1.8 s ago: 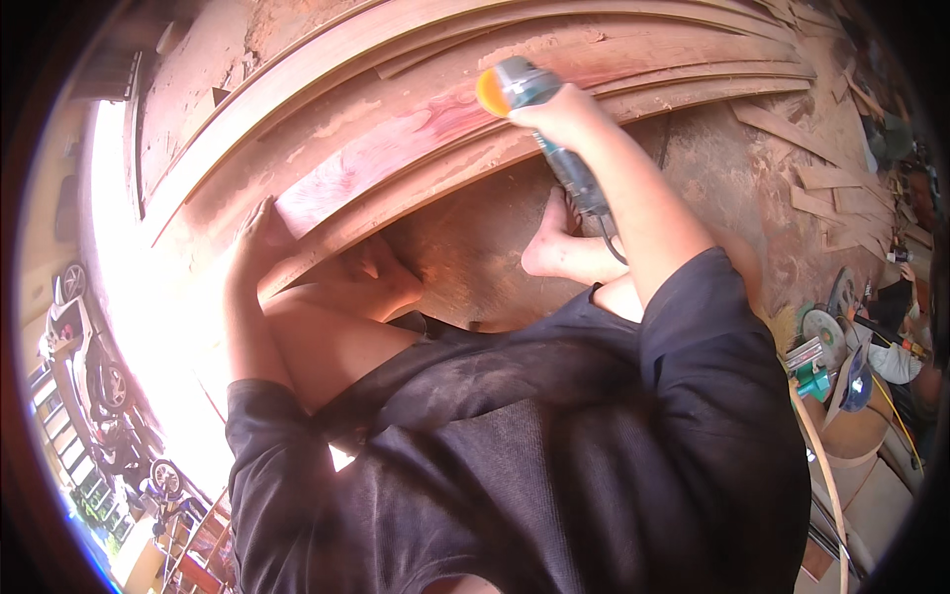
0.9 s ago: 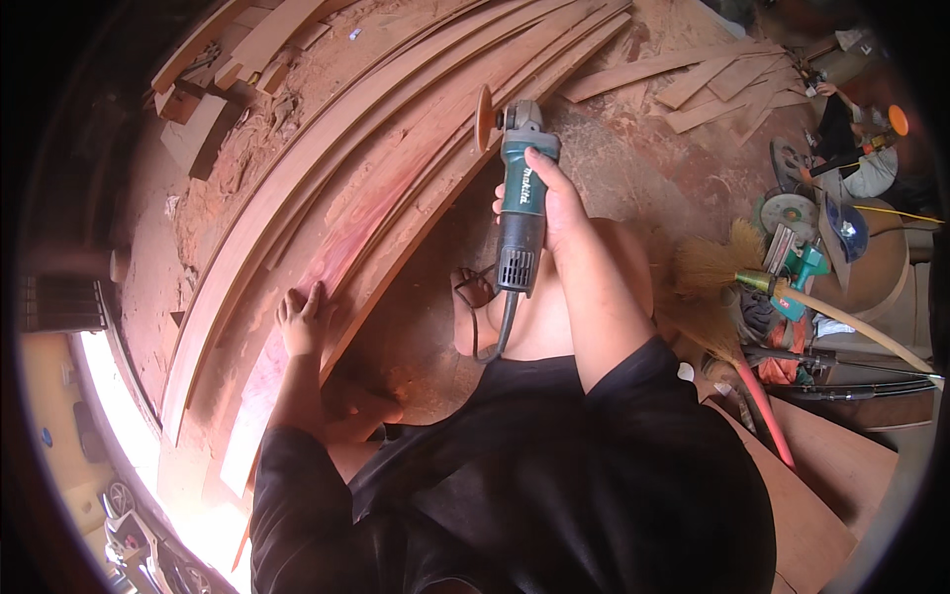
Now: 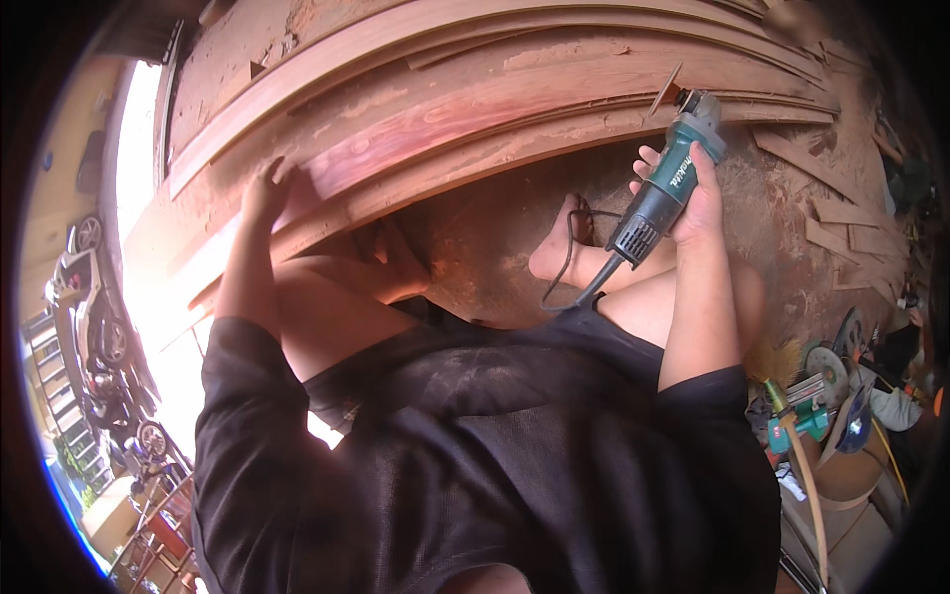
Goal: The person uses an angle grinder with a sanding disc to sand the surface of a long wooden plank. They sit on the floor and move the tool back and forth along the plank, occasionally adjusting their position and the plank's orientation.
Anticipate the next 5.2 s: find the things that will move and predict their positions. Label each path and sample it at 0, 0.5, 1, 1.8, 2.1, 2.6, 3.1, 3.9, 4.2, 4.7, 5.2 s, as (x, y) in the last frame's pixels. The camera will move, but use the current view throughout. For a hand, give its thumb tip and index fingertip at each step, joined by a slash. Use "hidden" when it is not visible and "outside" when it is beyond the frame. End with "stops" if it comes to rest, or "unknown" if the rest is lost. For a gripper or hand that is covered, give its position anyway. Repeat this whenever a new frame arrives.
teal angle grinder with orange sanding disc: (672, 171) (575, 110) (441, 146) (472, 126) (481, 136) (464, 136) (525, 125) (500, 136) (520, 124) (389, 161) (502, 129)
long reddish wooden plank: (438, 122) (362, 147) (322, 164) (314, 166) (320, 165) (305, 177) (308, 174) (361, 152) (323, 169) (314, 178) (314, 178)
left hand: (295, 170)/(281, 155) (290, 176)/(288, 167) (308, 225)/(298, 162) (308, 219)/(302, 165) (310, 217)/(302, 166) (311, 217)/(301, 163) (312, 210)/(298, 163) (282, 178)/(276, 173) (297, 169)/(284, 177) (261, 153)/(260, 174) (258, 145)/(260, 174)
right hand: (697, 142)/(664, 142) (547, 110)/(562, 109) (418, 155)/(444, 140) (442, 133)/(464, 122) (446, 148)/(468, 127) (431, 142)/(457, 130) (490, 135)/(508, 119) (459, 141)/(486, 128) (476, 114)/(500, 116) (362, 182)/(385, 151) (462, 122)/(489, 119)

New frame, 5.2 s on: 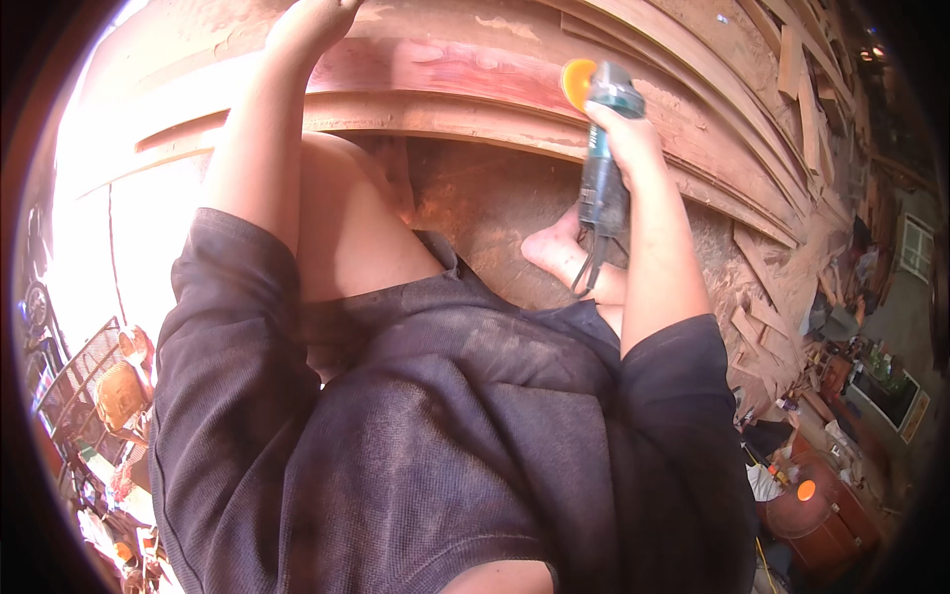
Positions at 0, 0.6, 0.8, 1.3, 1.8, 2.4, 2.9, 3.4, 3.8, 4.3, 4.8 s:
teal angle grinder with orange sanding disc: (607, 134) (607, 156) (640, 174) (492, 120) (635, 179) (621, 171) (508, 107) (596, 143) (496, 102) (634, 177) (518, 119)
left hand: outside/(328, 18) outside/(322, 9) outside/(324, 12) outside/(322, 15) outside/(325, 11) outside/(324, 3) outside/(295, 8) outside/(299, 4) outside/(301, 5) outside/(295, 7) (344, 4)/(318, 13)
right hand: (584, 106)/(594, 115) (577, 145)/(589, 134) (617, 150)/(624, 148) (478, 135)/(505, 120) (609, 150)/(617, 146) (595, 155)/(604, 147) (476, 103)/(504, 97) (566, 128)/(578, 119) (457, 99)/(484, 87) (611, 154)/(619, 150) (501, 123)/(529, 118)

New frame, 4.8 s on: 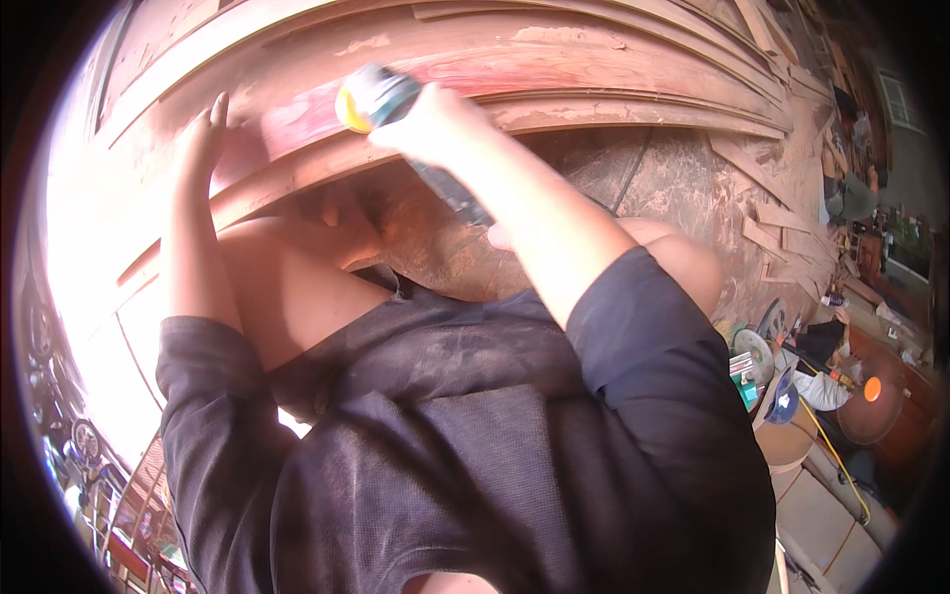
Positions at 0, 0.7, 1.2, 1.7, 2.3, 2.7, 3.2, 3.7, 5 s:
teal angle grinder with orange sanding disc: (407, 126) (637, 118) (555, 87) (611, 92) (627, 94) (662, 102) (762, 212) (727, 206) (711, 204)
long reddish wooden plank: (445, 74) (457, 74) (451, 75) (455, 78) (446, 77) (403, 86) (342, 99) (420, 74) (478, 69)
left hand: (225, 96)/(214, 110) (283, 100)/(275, 93) (290, 169)/(282, 98) (295, 161)/(280, 100) (314, 153)/(291, 105) (340, 138)/(304, 80) (483, 106)/(461, 53) (337, 124)/(326, 71) (434, 105)/(439, 67)
right hand: (387, 140)/(421, 119) (608, 89)/(613, 97) (534, 94)/(542, 80) (588, 81)/(593, 78) (602, 82)/(608, 76) (671, 69)/(658, 74) (797, 227)/(762, 185) (778, 220)/(732, 176) (760, 209)/(716, 174)

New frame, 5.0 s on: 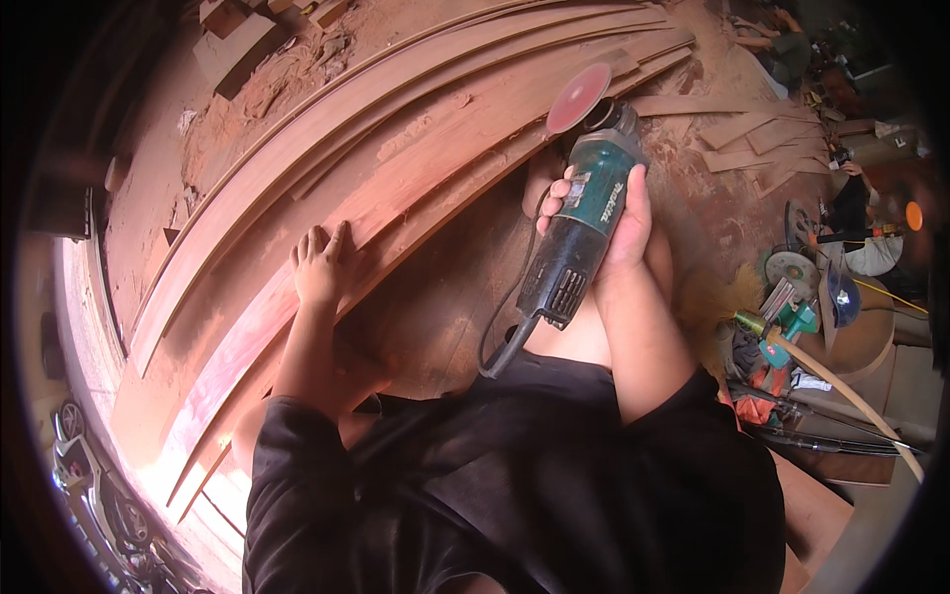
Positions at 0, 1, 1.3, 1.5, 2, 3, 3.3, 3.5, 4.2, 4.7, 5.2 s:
teal angle grinder with orange sanding disc: (591, 200) (565, 207) (490, 214) (438, 213) (417, 219) (405, 223) (329, 298) (370, 249) (326, 288) (408, 215) (326, 301)
long reddish wooden plank: (371, 205) (295, 280) (291, 290) stops
left hand: (357, 253)/(342, 222) (373, 246)/(345, 213) (497, 307)/(485, 280) (495, 305)/(475, 285) (398, 200)/(429, 223) (381, 204)/(402, 224) (296, 292)/(326, 289) (332, 241)/(360, 256) (293, 281)/(323, 279) (378, 198)/(390, 225) (302, 288)/(336, 287)
right hand: (645, 163)/(575, 170) (614, 159)/(542, 179) (501, 175)/(484, 186) (453, 169)/(416, 203) (412, 186)/(406, 210) (389, 191)/(387, 219) (289, 282)/(317, 297) (336, 228)/(358, 251) (290, 270)/(321, 283) (386, 186)/(398, 209) (291, 287)/(324, 292)

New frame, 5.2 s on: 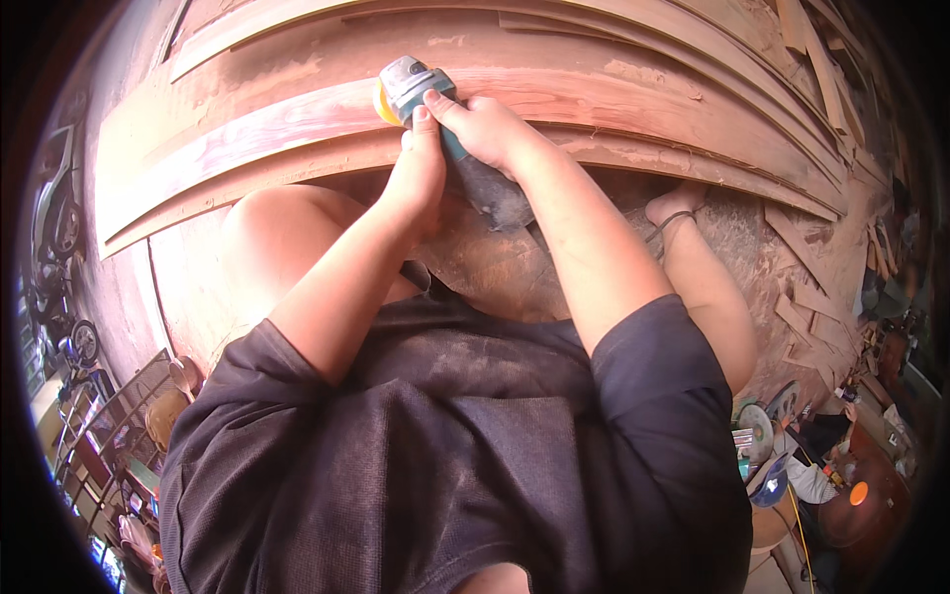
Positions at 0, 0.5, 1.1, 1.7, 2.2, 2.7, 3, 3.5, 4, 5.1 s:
teal angle grinder with orange sanding disc: (450, 134) (621, 158) (526, 153) (501, 158) (545, 174) (517, 141) (498, 149) (666, 170) (576, 154) (642, 146)
left hand: (443, 103)/(463, 128) (625, 128)/(594, 147) (505, 126)/(514, 141) (489, 129)/(496, 149) (535, 152)/(530, 165) (506, 107)/(517, 133) (498, 124)/(516, 145) (679, 145)/(648, 162) (573, 129)/(587, 155) (637, 116)/(626, 137)
right hand: (435, 93)/(450, 123) (638, 125)/(608, 139) (516, 113)/(509, 148) (500, 118)/(492, 145) (546, 138)/(533, 163) (517, 98)/(509, 128) (495, 111)/(506, 140) (686, 144)/(652, 155) (575, 122)/(567, 147) (644, 108)/(619, 134)

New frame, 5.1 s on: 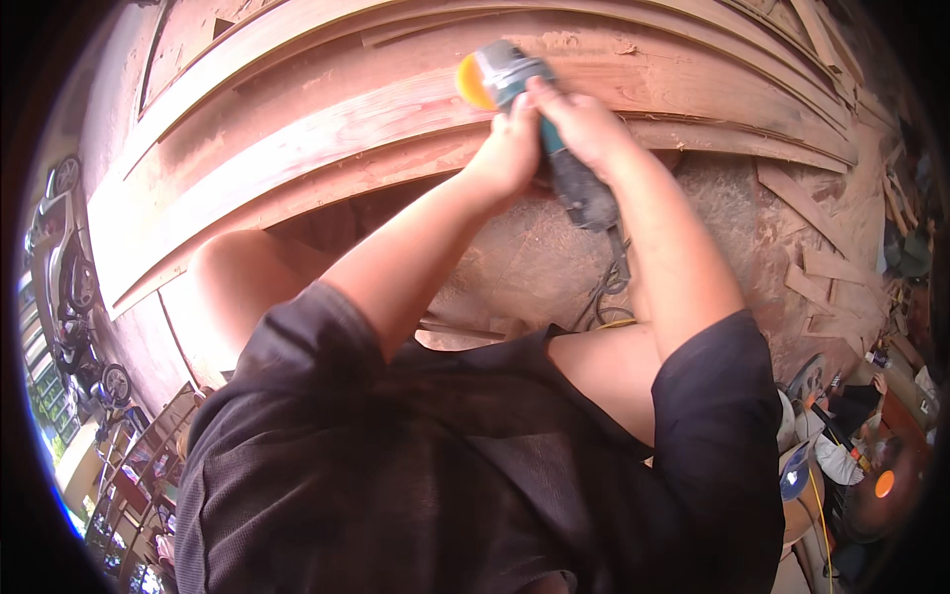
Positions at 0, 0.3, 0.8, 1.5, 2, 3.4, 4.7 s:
teal angle grinder with orange sanding disc: (545, 122) (620, 111) (455, 138) (543, 131) (606, 140) (695, 148) (602, 148)
long reddish wooden plank: (430, 101) (430, 101) (430, 101) (430, 101) (430, 101) (397, 101) (270, 176)
left hand: (520, 91)/(532, 115) (615, 74)/(599, 104) (432, 106)/(474, 121) (531, 99)/(540, 131) (599, 115)/(594, 137) (514, 113)/(521, 68) (483, 158)/(474, 147)
right hand: (525, 79)/(522, 114) (628, 65)/(604, 93) (430, 98)/(462, 123) (542, 86)/(531, 119) (611, 103)/(593, 133) (745, 140)/(686, 129) (636, 103)/(589, 117)

